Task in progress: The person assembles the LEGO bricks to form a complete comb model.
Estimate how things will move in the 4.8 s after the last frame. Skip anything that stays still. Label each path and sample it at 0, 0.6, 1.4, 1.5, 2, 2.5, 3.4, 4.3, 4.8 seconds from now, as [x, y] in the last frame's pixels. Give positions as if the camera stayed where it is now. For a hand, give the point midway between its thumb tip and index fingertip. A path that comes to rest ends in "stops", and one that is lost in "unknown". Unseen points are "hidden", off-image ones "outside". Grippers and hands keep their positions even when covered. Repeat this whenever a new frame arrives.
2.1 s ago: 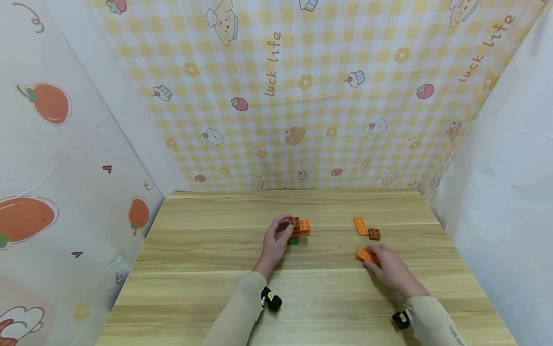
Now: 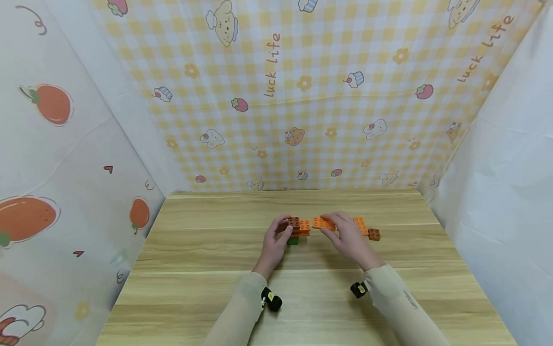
orange 2x4 LEGO plate: [324, 223] [308, 221] [301, 220] stops
right hand: [318, 224] [302, 222] [296, 221] stops

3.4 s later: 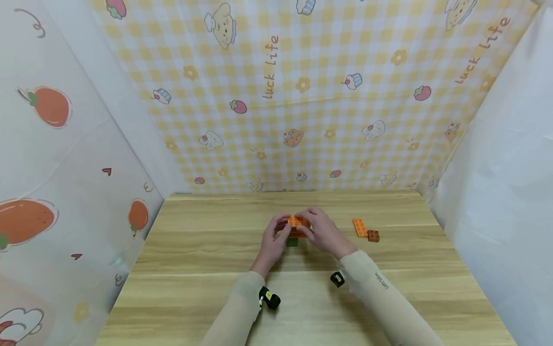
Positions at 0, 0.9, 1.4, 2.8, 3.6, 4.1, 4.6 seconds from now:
right hand: [293, 223] [291, 223] [291, 223] [294, 222] [335, 227] [359, 234] [368, 237]

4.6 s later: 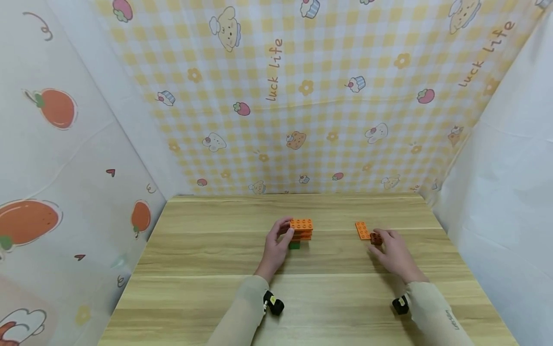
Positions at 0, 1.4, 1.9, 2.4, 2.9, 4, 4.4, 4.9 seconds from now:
brown 2x2 LEGO brick: [376, 238] [375, 241] [374, 240] [370, 242] [360, 239] [334, 226] [321, 221] [309, 218]
right hand: [371, 240] [373, 242] [372, 242] [366, 243] [356, 241] [330, 226] [318, 220] [305, 217]

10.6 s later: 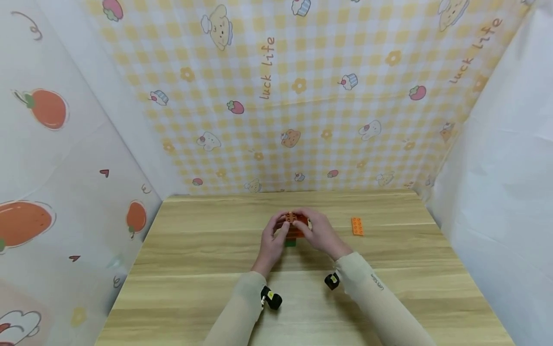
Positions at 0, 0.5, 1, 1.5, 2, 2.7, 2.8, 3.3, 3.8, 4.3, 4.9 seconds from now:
orange 2x4 LEGO plate: [357, 226] [357, 226] [357, 226] [357, 226] [356, 226] [356, 226] [356, 226] [355, 225] [354, 226] [353, 224] [343, 220]
right hand: [289, 219] [291, 217] [327, 217] [347, 220] [355, 223] [354, 227] [354, 227] [353, 228] [353, 228] [351, 225] [342, 220]

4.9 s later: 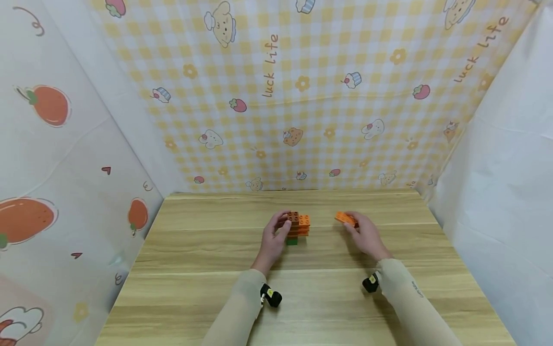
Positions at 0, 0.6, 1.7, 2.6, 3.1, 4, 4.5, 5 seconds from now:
orange 2x4 LEGO plate: [346, 219] [336, 213] [319, 212] [304, 213] [303, 213] [300, 213] stops
right hand: [343, 219] [333, 214] [315, 212] [302, 214] [300, 214] [297, 214] stops

